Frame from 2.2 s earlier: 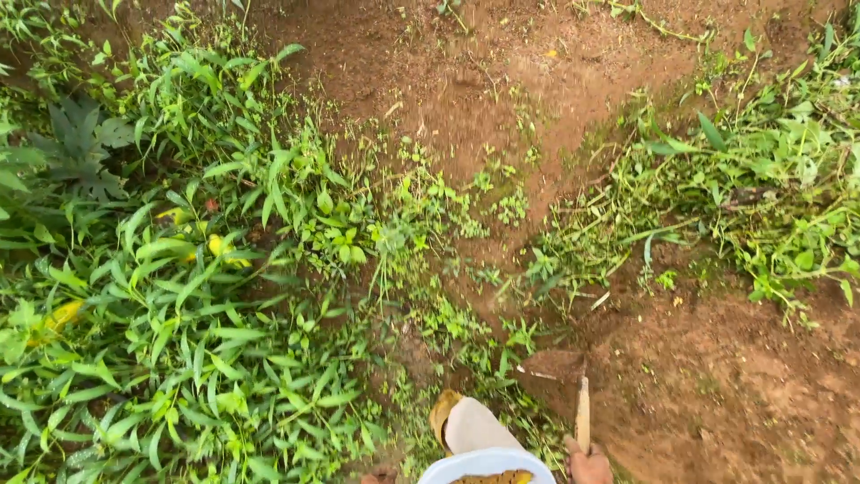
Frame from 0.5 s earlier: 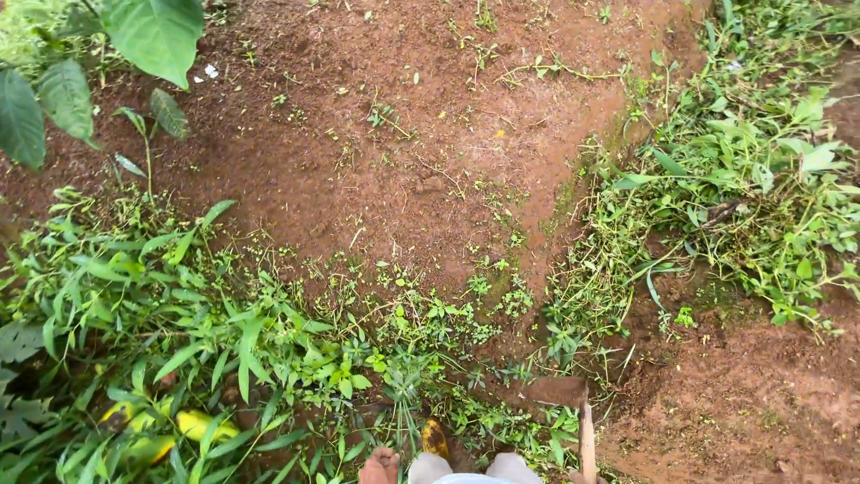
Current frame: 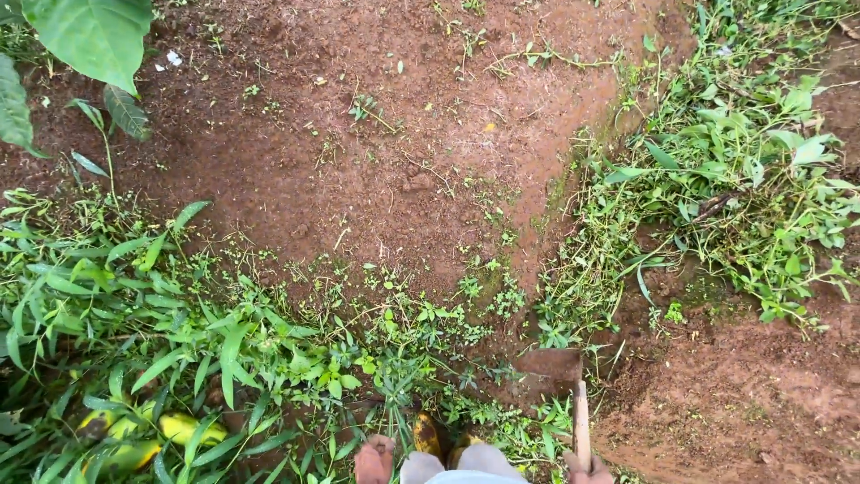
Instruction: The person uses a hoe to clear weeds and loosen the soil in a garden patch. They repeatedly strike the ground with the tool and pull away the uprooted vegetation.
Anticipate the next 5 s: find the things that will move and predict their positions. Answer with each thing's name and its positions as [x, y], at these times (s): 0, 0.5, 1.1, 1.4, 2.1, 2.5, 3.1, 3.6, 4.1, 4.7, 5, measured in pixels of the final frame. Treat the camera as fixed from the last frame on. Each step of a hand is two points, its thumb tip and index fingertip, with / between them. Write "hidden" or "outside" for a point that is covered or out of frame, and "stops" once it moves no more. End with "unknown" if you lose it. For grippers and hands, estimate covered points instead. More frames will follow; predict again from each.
hand hoe with wooden handle: [580, 391] [574, 319] [537, 204] [523, 230] [520, 280] [515, 281] [531, 269] [538, 279] [512, 300] [520, 302] [514, 308]
left hand: [386, 450]/[393, 450] [447, 374]/[447, 375] [495, 304]/[484, 288] [492, 304]/[481, 290] [486, 306]/[481, 303] [475, 307]/[473, 304] [474, 309]/[463, 293] [473, 316]/[463, 299] [471, 320]/[461, 298] [471, 326]/[459, 305] [470, 329]/[457, 308]
right hand: [565, 452]/[573, 459] [554, 381]/[559, 379] [515, 259]/[518, 258] [510, 287]/[514, 283] [502, 340]/[507, 340] [496, 339]/[500, 338] [496, 327]/[504, 326] [506, 337]/[508, 335] [495, 361]/[501, 352] [496, 359]/[503, 353] [494, 369]/[502, 361]

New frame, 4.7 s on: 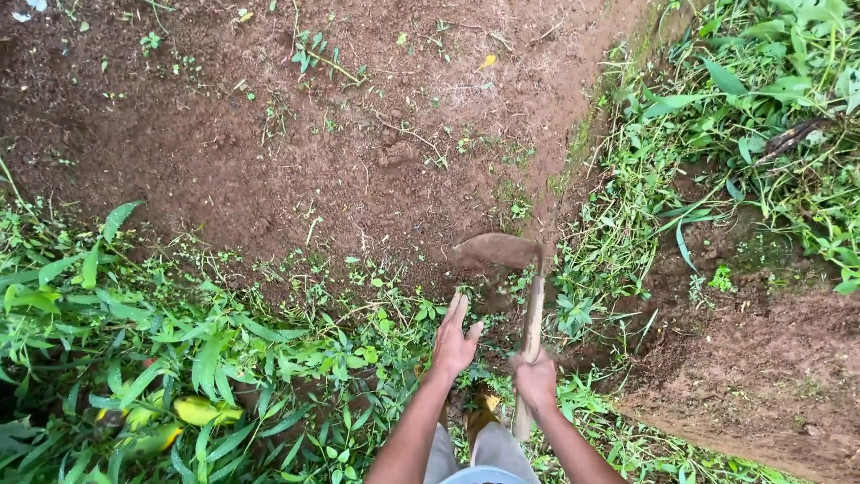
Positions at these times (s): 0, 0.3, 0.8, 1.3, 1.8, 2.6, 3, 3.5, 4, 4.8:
hand hoe with wooden handle: [537, 288] [530, 295] [539, 297] [548, 294] [547, 290] [541, 298] [535, 296] [529, 298] [529, 315] [549, 279]
left hand: [481, 324]/[465, 296] [479, 327]/[463, 300] [481, 335]/[466, 305] [487, 338]/[473, 309] [482, 339]/[467, 314] [481, 343]/[467, 316] [487, 337]/[473, 308] [487, 341]/[472, 310] [487, 336]/[473, 307] [476, 344]/[465, 313]
right hand: [511, 358]/[519, 348] [509, 370]/[518, 356] [513, 364]/[515, 351] [514, 356]/[519, 355] [518, 356]/[523, 352] [511, 363]/[515, 361] [510, 362]/[512, 360] [510, 364]/[514, 357] [506, 382]/[507, 379] [517, 338]/[522, 335]

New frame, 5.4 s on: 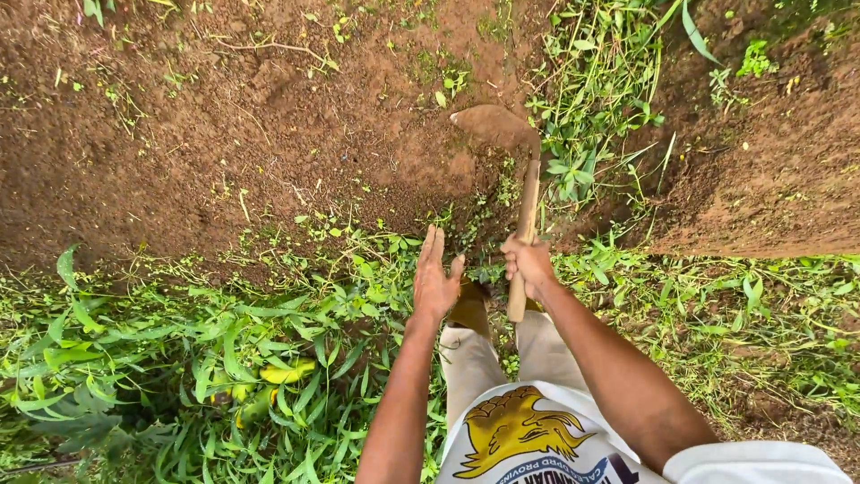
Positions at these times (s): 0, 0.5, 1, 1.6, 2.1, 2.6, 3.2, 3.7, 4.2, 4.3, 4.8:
hand hoe with wooden handle: [532, 171] [523, 194] [510, 228] [513, 227] [509, 214] [500, 216] [466, 235] [464, 228] [457, 199] [462, 190] [440, 199]
left hand: [461, 257]/[441, 228] [461, 260]/[440, 233] [454, 269]/[432, 241] [438, 284]/[421, 254] [432, 293]/[418, 260] [428, 293]/[413, 262] [424, 297]/[411, 268] [419, 301]/[405, 272] [416, 308]/[404, 280] [417, 309]/[403, 281] [411, 306]/[397, 278]
right hand: [501, 250]/[508, 244] [494, 268]/[498, 262] [490, 304]/[493, 297] [482, 297]/[488, 291] [477, 287]/[479, 285] [472, 290]/[473, 289] [461, 312]/[463, 312] [461, 307]/[471, 292] [446, 284]/[458, 275] [450, 277]/[457, 263] [453, 283]/[461, 265]

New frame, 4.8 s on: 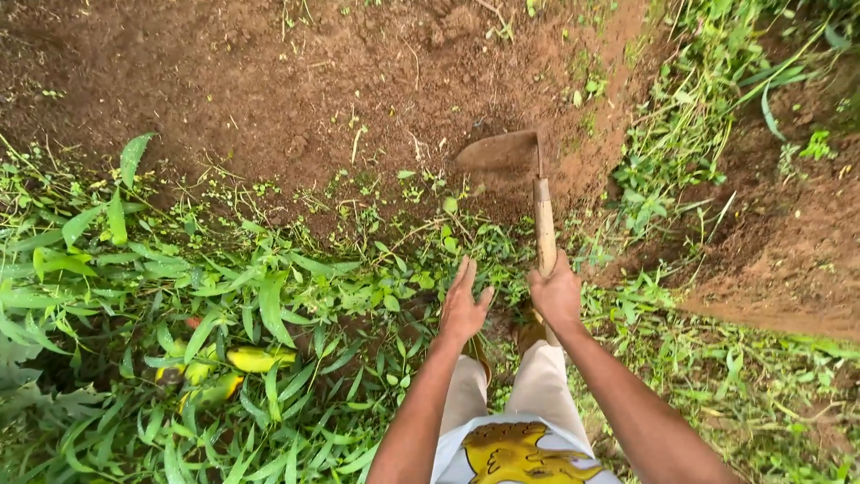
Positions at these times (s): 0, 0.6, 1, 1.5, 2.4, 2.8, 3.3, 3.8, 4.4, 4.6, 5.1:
hand hoe with wooden handle: [542, 191] [556, 186] [544, 182] [512, 185] [499, 185] [490, 183] [480, 181] [479, 180] [525, 216] [527, 210] [535, 221]
right hand: [534, 274]/[542, 259] [523, 270]/[537, 263] [523, 261]/[529, 257] [524, 261]/[531, 252] [525, 261]/[528, 251] [521, 260]/[526, 249] [502, 256]/[511, 247] [506, 253]/[514, 245] [519, 295]/[527, 287] [523, 280]/[531, 273] [532, 297]/[543, 282]

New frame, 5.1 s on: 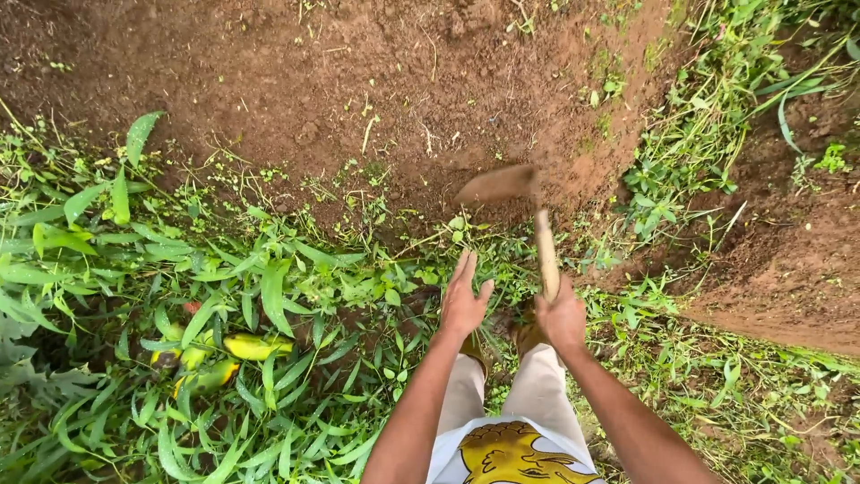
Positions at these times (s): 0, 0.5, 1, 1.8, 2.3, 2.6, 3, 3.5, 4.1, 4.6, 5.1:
hand hoe with wooden handle: [543, 221] [530, 227] [553, 219] [556, 225] [551, 195] [563, 192] [545, 202] [548, 191] [508, 201] [511, 209] [510, 212]
left hand: [491, 282]/[475, 254] [493, 284]/[478, 256] [494, 287]/[479, 257] [516, 285]/[496, 256] [523, 289]/[503, 260] [517, 288]/[497, 261] [520, 290]/[499, 262] [518, 291]/[496, 267] [513, 294]/[492, 271] [509, 289]/[488, 267] [507, 286]/[487, 264]
right hand: [536, 298]/[548, 283] [538, 302]/[551, 285] [551, 293]/[559, 289] [561, 298]/[569, 294] [562, 266]/[567, 258] [563, 266]/[572, 257] [561, 277]/[568, 264] [551, 265]/[559, 261] [544, 272]/[547, 258] [548, 277]/[556, 265] [549, 276]/[555, 265]

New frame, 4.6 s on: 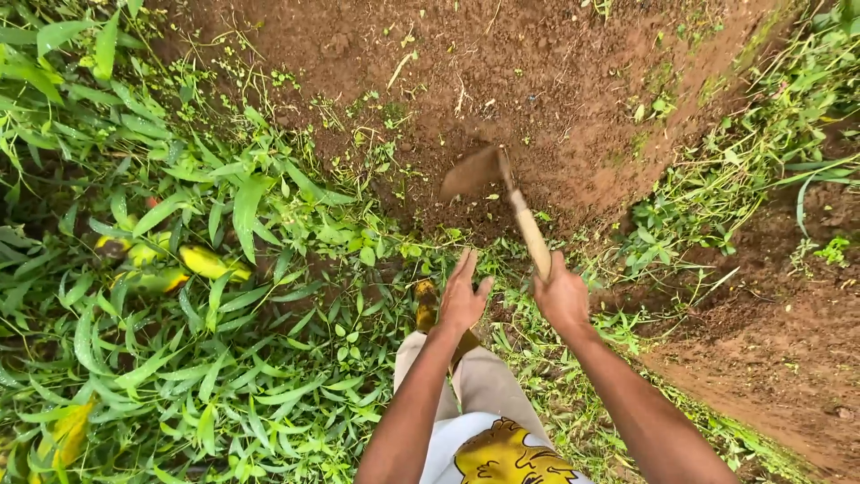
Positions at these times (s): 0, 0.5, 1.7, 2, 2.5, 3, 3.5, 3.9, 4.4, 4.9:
hand hoe with wooden handle: [517, 202] [515, 204] [515, 192] [527, 189] [507, 204] [506, 198] [503, 181] [487, 171] [479, 213] [518, 213]
right hand: [531, 280]/[543, 271] [532, 280]/[542, 271] [528, 271]/[536, 258] [531, 266]/[539, 257] [524, 284]/[533, 268] [512, 280]/[527, 270] [507, 258]/[520, 251] [498, 250]/[510, 243] [511, 289]/[517, 273] [522, 291]/[526, 284]

